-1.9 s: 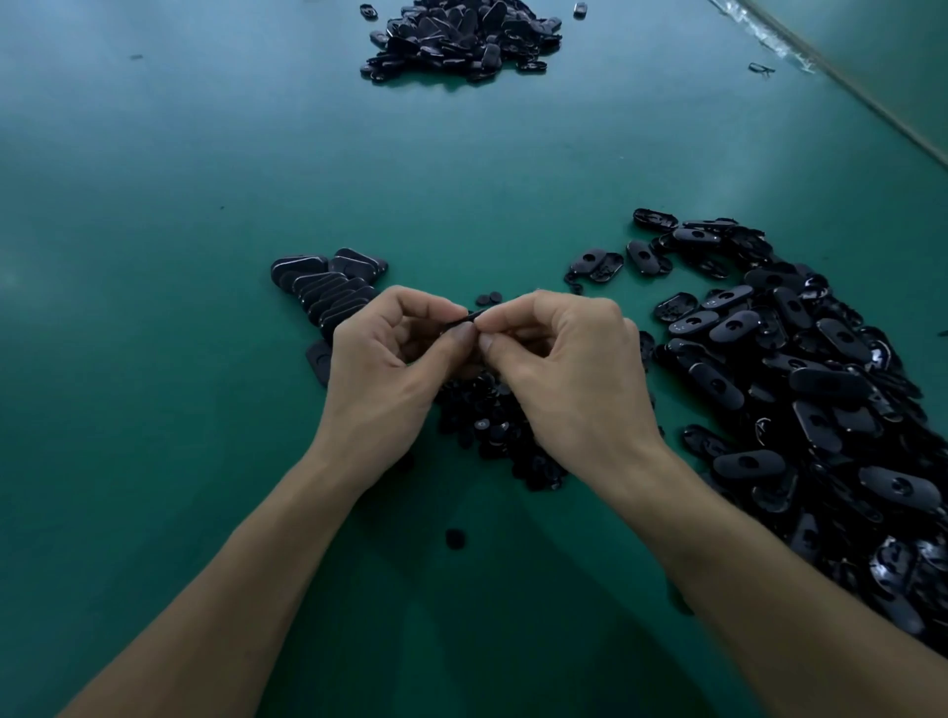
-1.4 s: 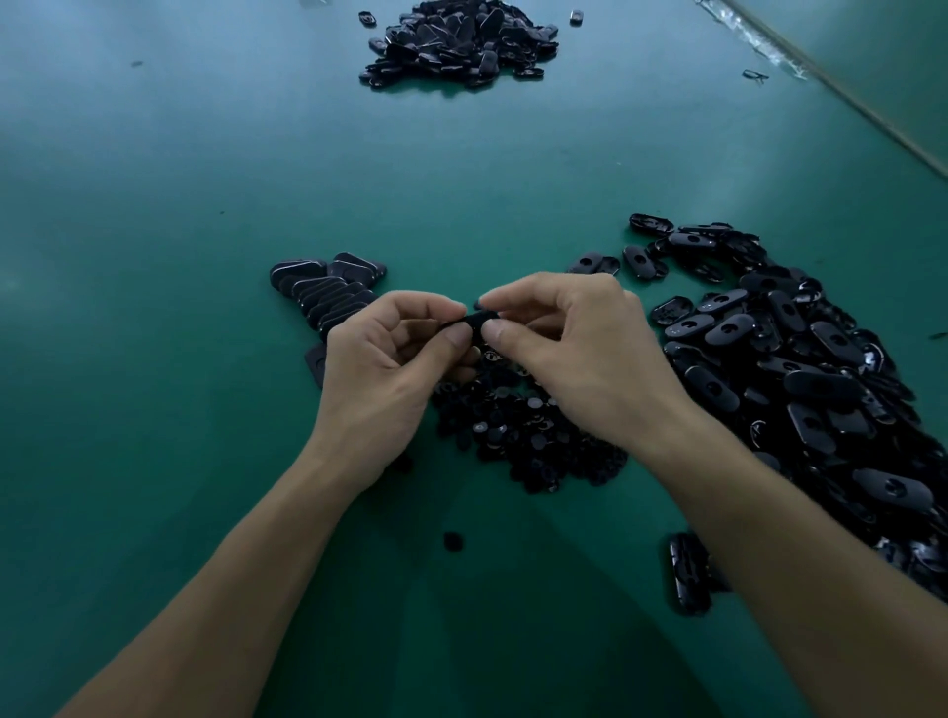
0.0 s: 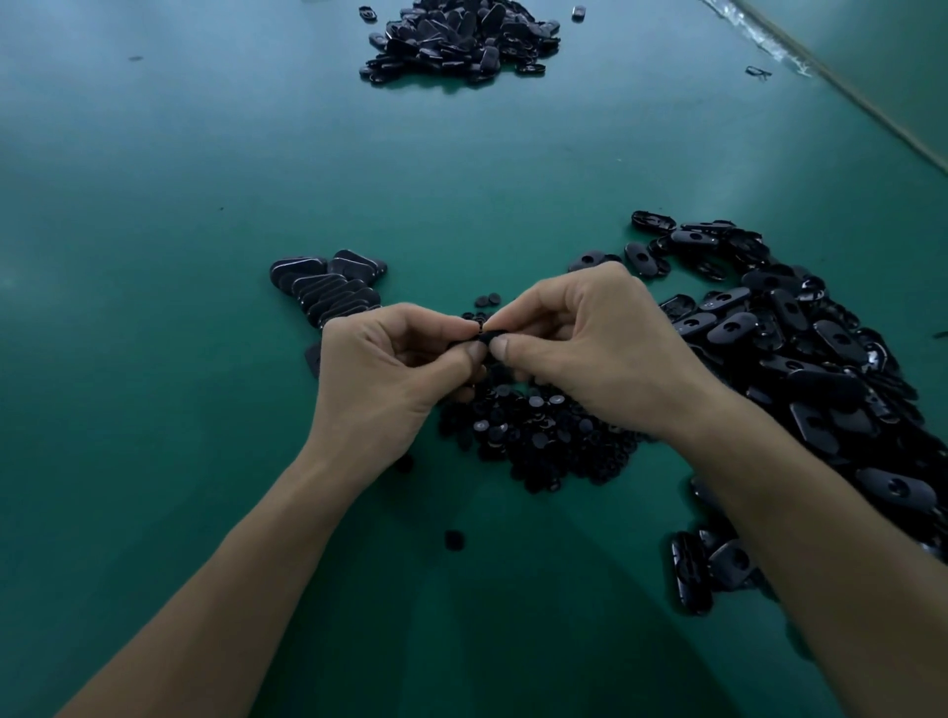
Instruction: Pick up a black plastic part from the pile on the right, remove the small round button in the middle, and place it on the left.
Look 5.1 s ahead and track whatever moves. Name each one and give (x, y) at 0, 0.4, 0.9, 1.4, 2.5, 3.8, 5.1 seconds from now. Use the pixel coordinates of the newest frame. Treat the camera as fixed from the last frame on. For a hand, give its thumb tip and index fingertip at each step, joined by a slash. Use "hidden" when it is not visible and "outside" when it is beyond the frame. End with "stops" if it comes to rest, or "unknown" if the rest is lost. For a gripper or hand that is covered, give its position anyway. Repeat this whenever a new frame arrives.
black oval plastic part: (481, 339) (409, 315) (374, 316) (341, 311) stops
black oval plastic part: (677, 306) (670, 307) (687, 301) hidden (467, 314) (460, 309) (474, 328)
left hand: (477, 346)/(474, 338) (412, 304)/(421, 290) (368, 309)/(372, 294) (461, 309)/(462, 309) (467, 318)/(458, 293) (445, 314)/(454, 280) (470, 339)/(469, 321)
right hand: (497, 342)/(483, 333) (656, 304)/(655, 268) (652, 303)/(661, 284) (548, 291)/(567, 281) (490, 315)/(482, 308) (530, 308)/(523, 318) (498, 321)/(477, 312)

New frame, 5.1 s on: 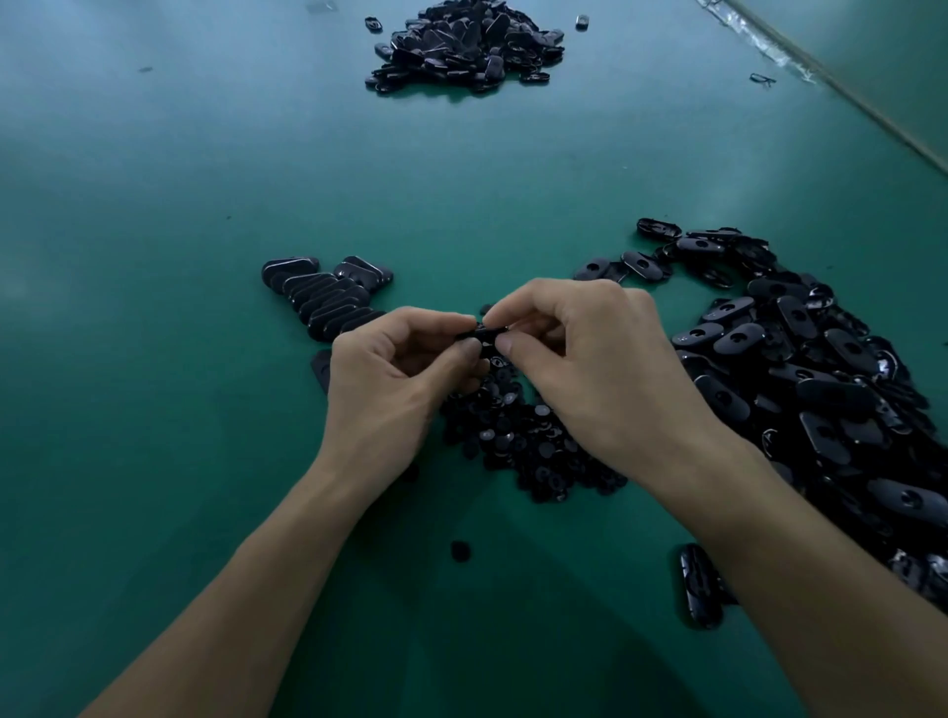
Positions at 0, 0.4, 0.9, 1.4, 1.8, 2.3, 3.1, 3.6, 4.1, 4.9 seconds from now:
black oval plastic part: (481, 338) (481, 345) (481, 344) (470, 336) (473, 336) (468, 338) (468, 337) (474, 333) (459, 334) (473, 335)
right hand: (504, 329)/(483, 320) (504, 333)/(476, 329) (507, 341)/(487, 335) (489, 331)/(473, 320) (498, 331)/(485, 331) (492, 334)/(475, 335) (496, 331)/(477, 330) (497, 332)/(483, 333) (485, 332)/(471, 325) (490, 340)/(479, 321)

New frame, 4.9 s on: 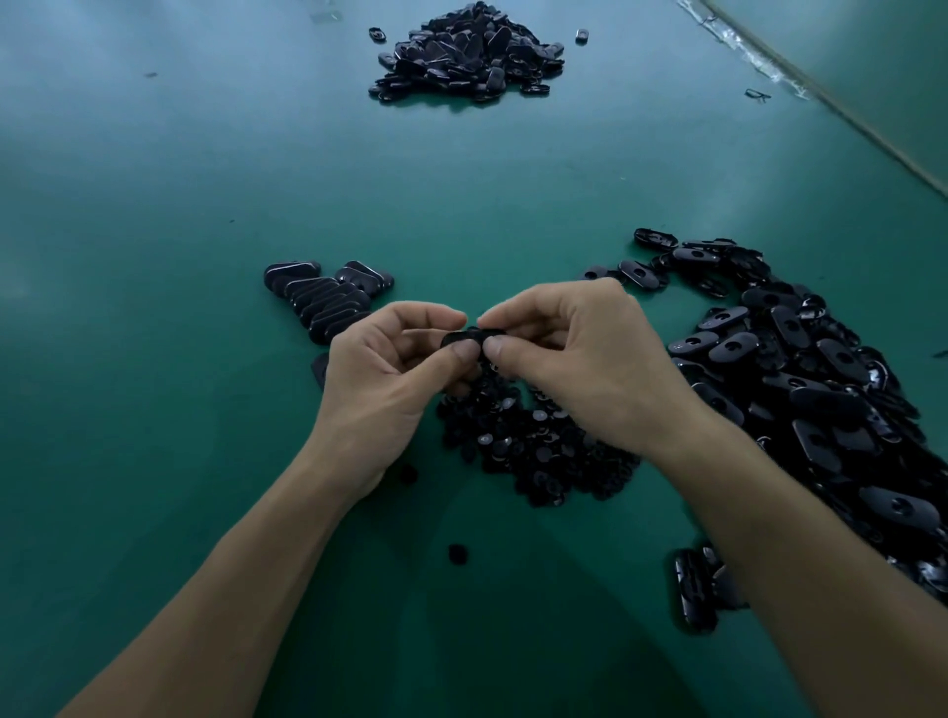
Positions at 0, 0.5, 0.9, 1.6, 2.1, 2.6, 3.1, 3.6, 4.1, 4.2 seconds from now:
black oval plastic part: (471, 339) (482, 348) (481, 343) (345, 341) (339, 332) (318, 322) stops
black oval plastic part: (692, 345) (692, 345) (692, 345) (678, 344) (670, 338) (509, 344) (490, 342) (460, 327) stops
left hand: (478, 349)/(462, 328) (486, 360)/(476, 335) (470, 349)/(465, 327) (387, 317)/(388, 310) (363, 315)/(357, 297) (501, 362)/(481, 347) (476, 336)/(475, 336) (449, 324)/(450, 308) (441, 325)/(442, 309) (442, 325)/(443, 311)
right hand: (488, 344)/(477, 326) (494, 353)/(495, 350) (523, 339)/(503, 329) (676, 345)/(661, 328) (663, 342)/(663, 329) (520, 358)/(499, 332) (503, 343)/(512, 345) (501, 384)/(504, 360) (499, 397)/(508, 392) (505, 394)/(508, 391)

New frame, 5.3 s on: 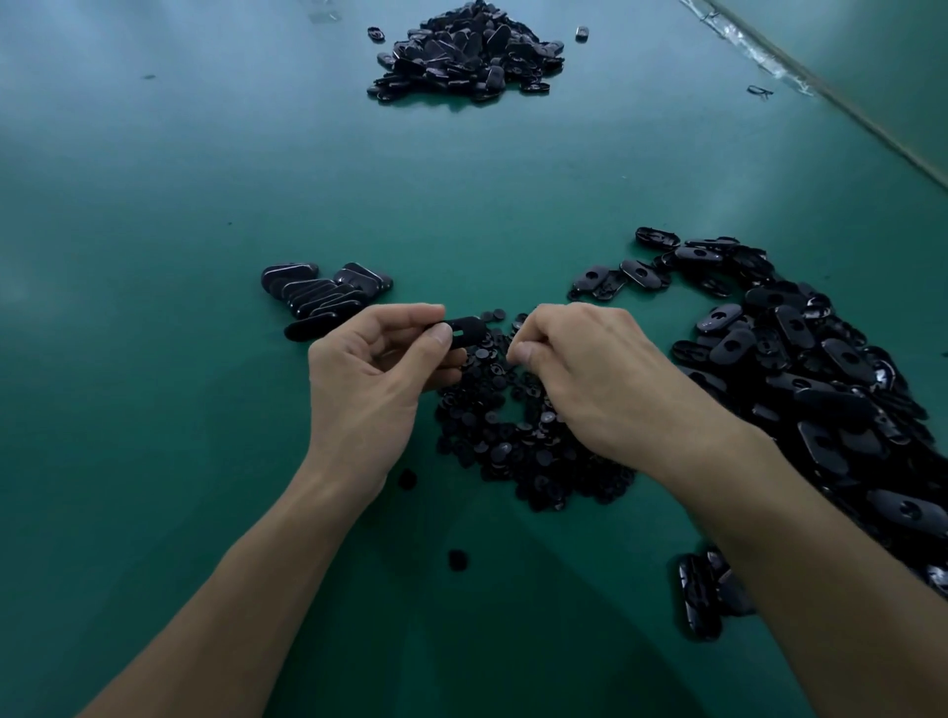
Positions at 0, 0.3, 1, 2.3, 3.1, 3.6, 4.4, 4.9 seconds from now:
black oval plastic part: (458, 333) (458, 332) (471, 344) (465, 344) (447, 340) (467, 349) (473, 357) (378, 336)
left hand: (444, 329)/(443, 316) (443, 328)/(442, 315) (470, 353)/(467, 338) (471, 364)/(466, 336) (456, 341)/(462, 329) (467, 353)/(469, 329) (480, 362)/(469, 344) (392, 308)/(386, 308)
right hand: (516, 334)/(510, 354) (525, 330)/(524, 361) (487, 341)/(469, 333) (495, 339)/(479, 342) (467, 343)/(450, 327) (483, 357)/(471, 342) (493, 357)/(480, 350) (610, 318)/(592, 275)

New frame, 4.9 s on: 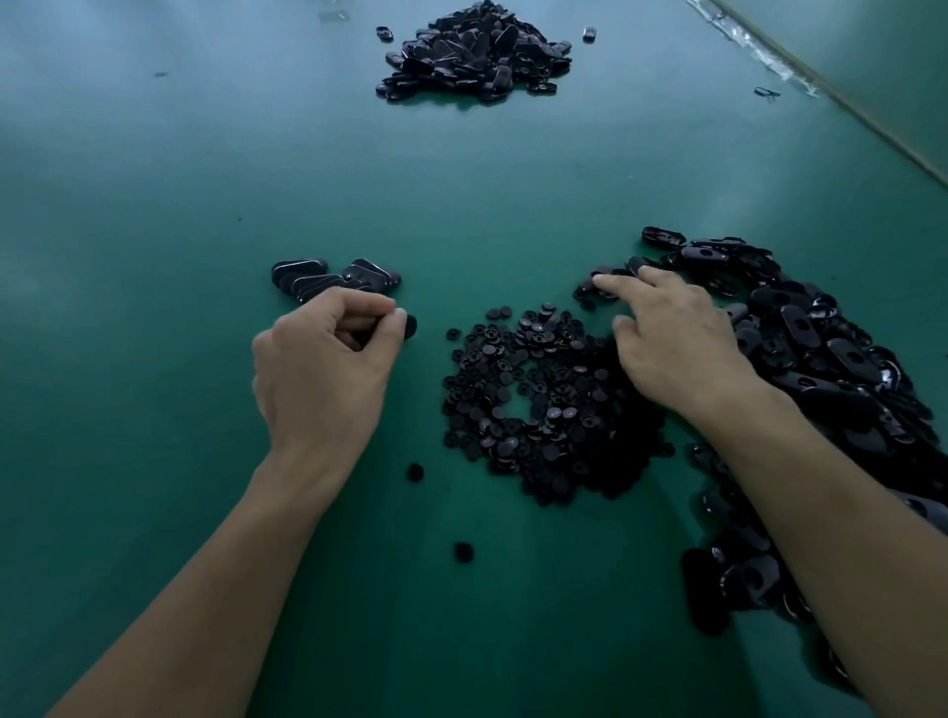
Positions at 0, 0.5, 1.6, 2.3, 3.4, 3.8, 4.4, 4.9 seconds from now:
black oval plastic part: (390, 329) (379, 333) (347, 319) stops
black oval plastic part: (595, 287) (596, 297) (529, 301) (490, 334) (472, 329) stops
left hand: (401, 302)/(396, 302) (382, 317)/(376, 315) (479, 316)/(472, 337) (477, 326)/(473, 311) (450, 322)/(456, 308) (450, 323)/(455, 311) (453, 329)/(456, 316) (463, 330)/(463, 317)
right hand: (617, 315)/(599, 273) (611, 295)/(602, 287) (526, 302)/(511, 301) (494, 337)/(489, 335) (508, 370)/(517, 371) (522, 336)/(532, 348) (511, 342)/(492, 341) (491, 328)/(469, 318)

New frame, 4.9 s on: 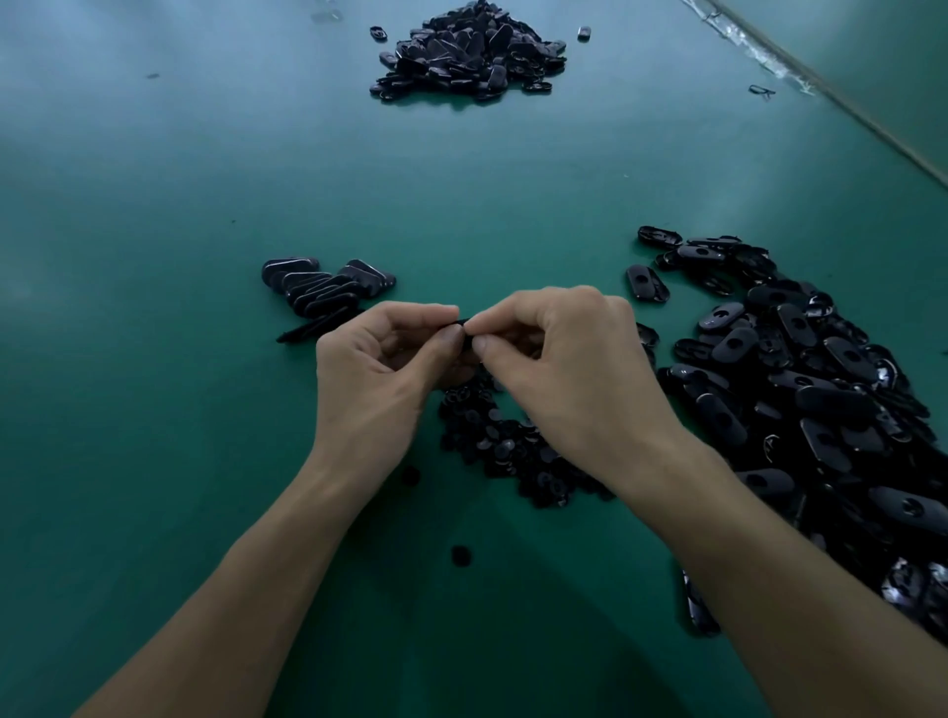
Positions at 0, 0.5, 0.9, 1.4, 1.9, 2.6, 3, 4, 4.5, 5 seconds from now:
black oval plastic part: (465, 335) (466, 330) (464, 333) (453, 333) (482, 343) (480, 350) (396, 310) (356, 331) (341, 333) (341, 333)
black oval plastic part: (643, 284) (643, 284) (643, 284) (643, 284) (643, 284) (643, 284) (643, 284) (620, 280) (480, 339) (478, 336)
left hand: (457, 332)/(456, 319) (464, 339)/(464, 324) (463, 344)/(463, 330) (464, 339)/(457, 317) (481, 351)/(478, 327) (477, 353)/(475, 339) (400, 307)/(400, 287) (361, 310)/(365, 296) (487, 344)/(480, 319) (481, 341)/(473, 317)
right hand: (484, 329)/(462, 320) (486, 327)/(472, 329) (484, 333)/(465, 330) (482, 335)/(468, 317) (494, 349)/(482, 341) (496, 349)/(487, 344) (604, 315)/(591, 269) (615, 300)/(621, 275) (491, 352)/(485, 324) (499, 332)/(504, 334)

